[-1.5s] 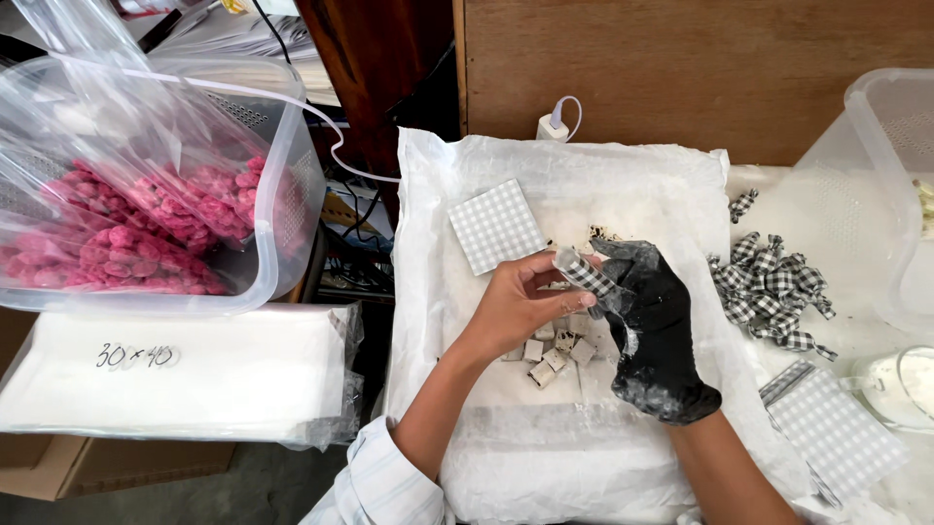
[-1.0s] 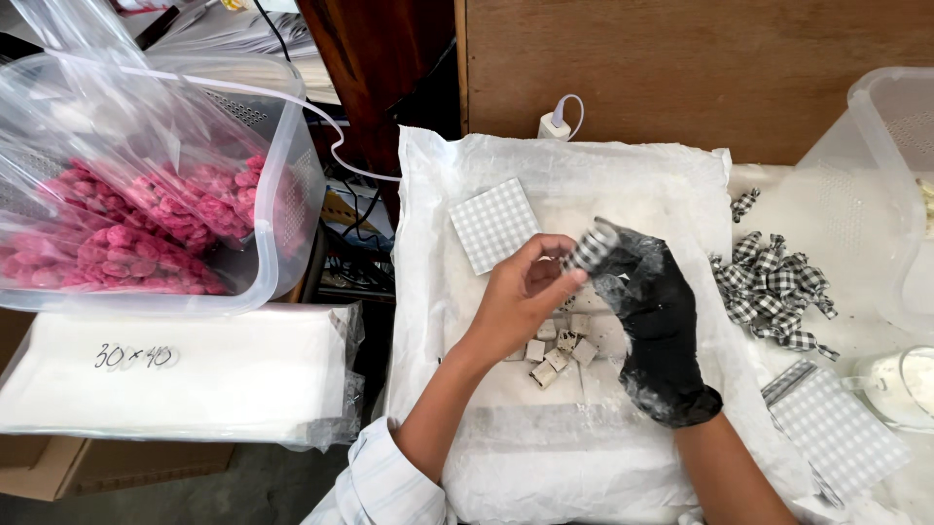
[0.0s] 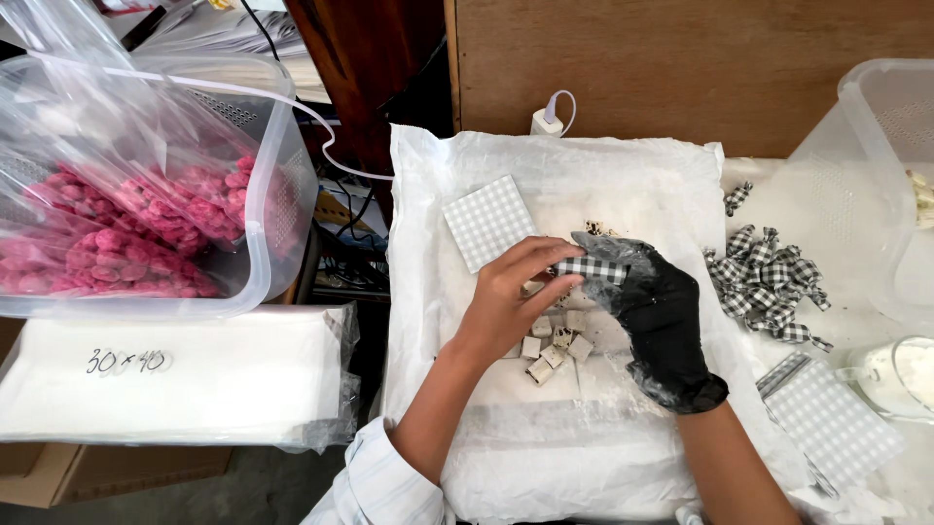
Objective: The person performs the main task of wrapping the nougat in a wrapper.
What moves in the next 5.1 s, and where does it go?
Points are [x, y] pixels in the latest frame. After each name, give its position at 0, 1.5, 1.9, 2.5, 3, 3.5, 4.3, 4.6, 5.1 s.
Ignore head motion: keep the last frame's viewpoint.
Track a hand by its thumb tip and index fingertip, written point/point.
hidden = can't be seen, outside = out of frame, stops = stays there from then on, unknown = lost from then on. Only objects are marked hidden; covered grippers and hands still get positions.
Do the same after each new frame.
nougat in black-and-white checkered wrapper: [590, 268] [575, 271] [577, 276] [559, 267] [550, 265] [556, 270] [559, 269] [568, 276] [573, 283]
left hand: [578, 278]/[580, 250] [583, 279]/[586, 254] [586, 285]/[589, 262] [581, 278]/[581, 255] [572, 269]/[570, 250] [584, 282]/[578, 258] [579, 285]/[574, 258] [588, 295]/[587, 271] [583, 297]/[589, 271]

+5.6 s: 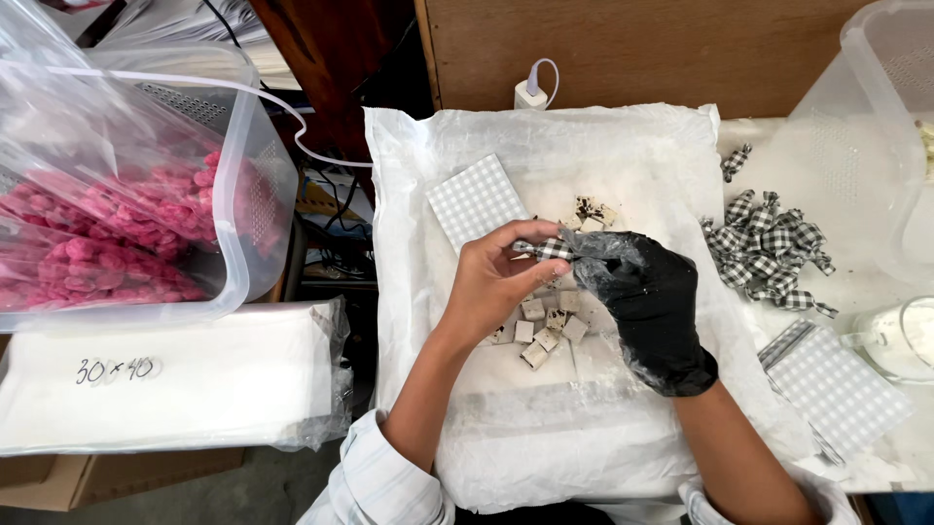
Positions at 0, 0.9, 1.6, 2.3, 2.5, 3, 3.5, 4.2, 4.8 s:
left hand: [572, 273]/[559, 231] [568, 264]/[557, 220] [567, 272]/[563, 241] [572, 270]/[567, 234] [570, 275]/[571, 242] [545, 243]/[568, 249] [566, 260]/[560, 244] [567, 270]/[540, 206] [555, 270]/[544, 221]
right hand: [571, 263]/[582, 252] [587, 257]/[601, 232] [588, 246]/[595, 208] [582, 250]/[601, 224] [576, 254]/[609, 248] [583, 257]/[601, 244] [576, 250]/[586, 235] [571, 274]/[580, 223] [573, 254]/[582, 223]

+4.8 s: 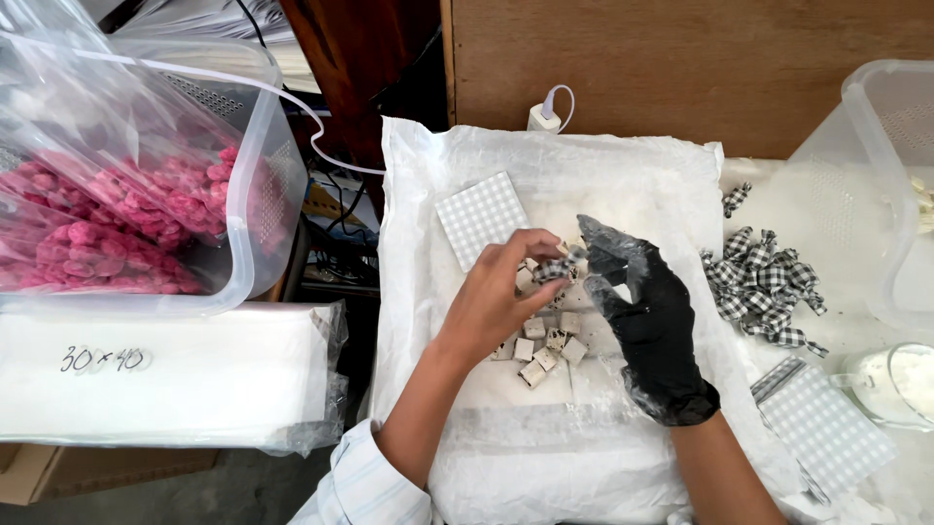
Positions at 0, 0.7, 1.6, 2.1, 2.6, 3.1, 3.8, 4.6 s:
nougat in black-and-white checkered wrapper: [555, 270] [555, 272] [575, 272] [567, 271] [564, 278] [567, 300] [560, 257] [564, 269]
left hand: [564, 289]/[558, 240] [569, 290]/[559, 240] [568, 277]/[579, 258] [580, 293]/[579, 255] [572, 302]/[585, 261] [564, 325]/[584, 272] [561, 281]/[551, 211] [571, 290]/[564, 253]
right hand: [583, 275]/[594, 246] [579, 280]/[601, 259] [593, 277]/[596, 274] [594, 275]/[596, 266] [587, 285]/[589, 250] [573, 290]/[573, 255] [576, 279]/[581, 238] [572, 269]/[586, 240]

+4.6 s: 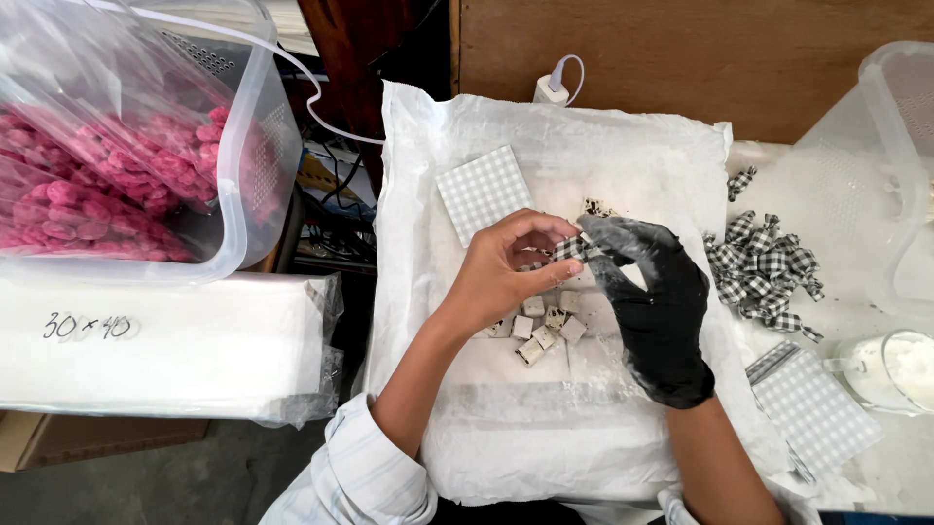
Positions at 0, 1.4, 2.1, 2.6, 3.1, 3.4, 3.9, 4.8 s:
nougat in black-and-white checkered wrapper: [571, 249] [571, 249] [576, 255] [572, 248] [571, 242] [584, 234] [596, 260] hidden
left hand: [578, 270]/[571, 233] [572, 268]/[575, 233] [571, 261]/[578, 227] [573, 263]/[569, 232] [565, 246]/[573, 219] [574, 251]/[575, 209] [584, 262]/[574, 237] [435, 179]/[429, 166]
right hand: [579, 249]/[595, 220] [594, 242]/[609, 210] [597, 257]/[601, 246] [575, 255]/[579, 214] [572, 249]/[578, 232] [601, 236]/[588, 228] [608, 241]/[587, 254] [612, 244]/[612, 206]

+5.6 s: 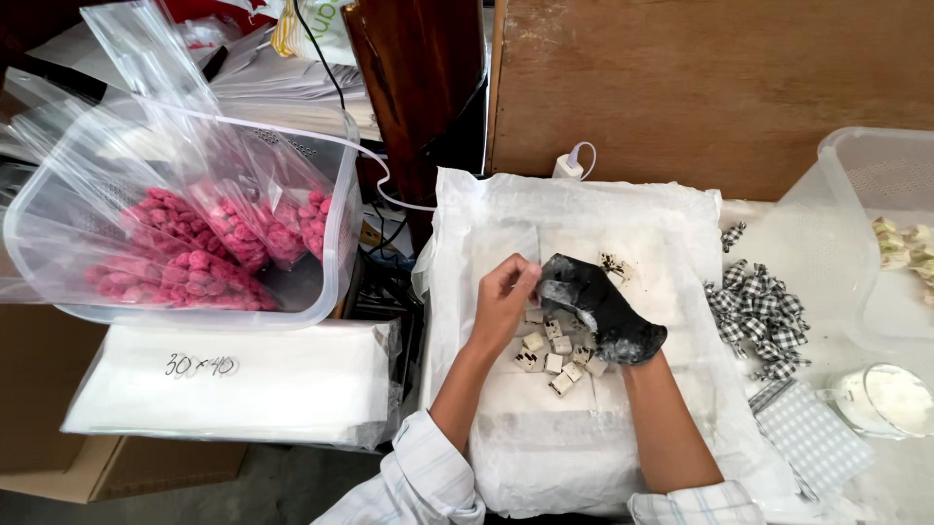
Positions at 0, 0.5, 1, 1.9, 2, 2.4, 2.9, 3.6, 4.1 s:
stack of checkered wrappers: [534, 273] [548, 281] stops
left hand: [541, 266]/[540, 288] [564, 301]/[545, 301] [568, 305]/[551, 299] [564, 303]/[549, 306] [566, 303]/[550, 306] [566, 302]/[552, 303] stops
right hand: [545, 301]/[533, 272] [559, 290]/[552, 273] [561, 284]/[558, 278] [562, 284]/[558, 277] [561, 283]/[557, 275] [559, 280]/[556, 272] [557, 280]/[556, 270] [550, 275]/[551, 263] [544, 284]/[546, 271]

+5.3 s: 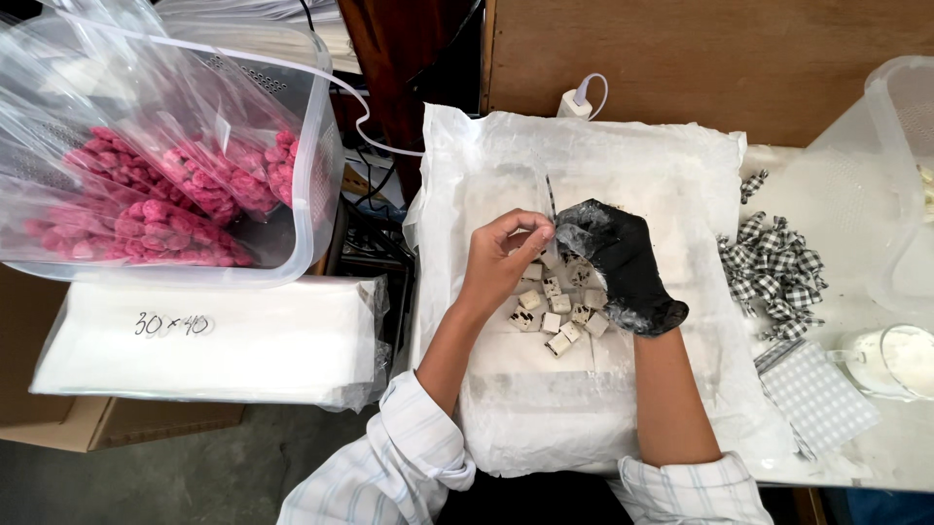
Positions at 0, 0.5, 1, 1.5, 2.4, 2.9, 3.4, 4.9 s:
stack of checkered wrappers: [553, 220] [561, 208] [563, 209] [562, 209] [557, 211] [560, 208] [560, 211] [513, 175]
left hand: [552, 230]/[555, 229] [571, 252]/[559, 232] [563, 251]/[555, 235] [563, 251]/[553, 231] [556, 241]/[552, 233] [549, 235]/[546, 229] [544, 235]/[546, 233] [527, 222]/[491, 186]
right hand: [558, 235]/[562, 227] [569, 219]/[572, 223] [568, 219]/[570, 223] [569, 221]/[571, 223] [556, 233]/[567, 220] [546, 247]/[557, 231] [546, 238]/[555, 218] [570, 215]/[577, 213]

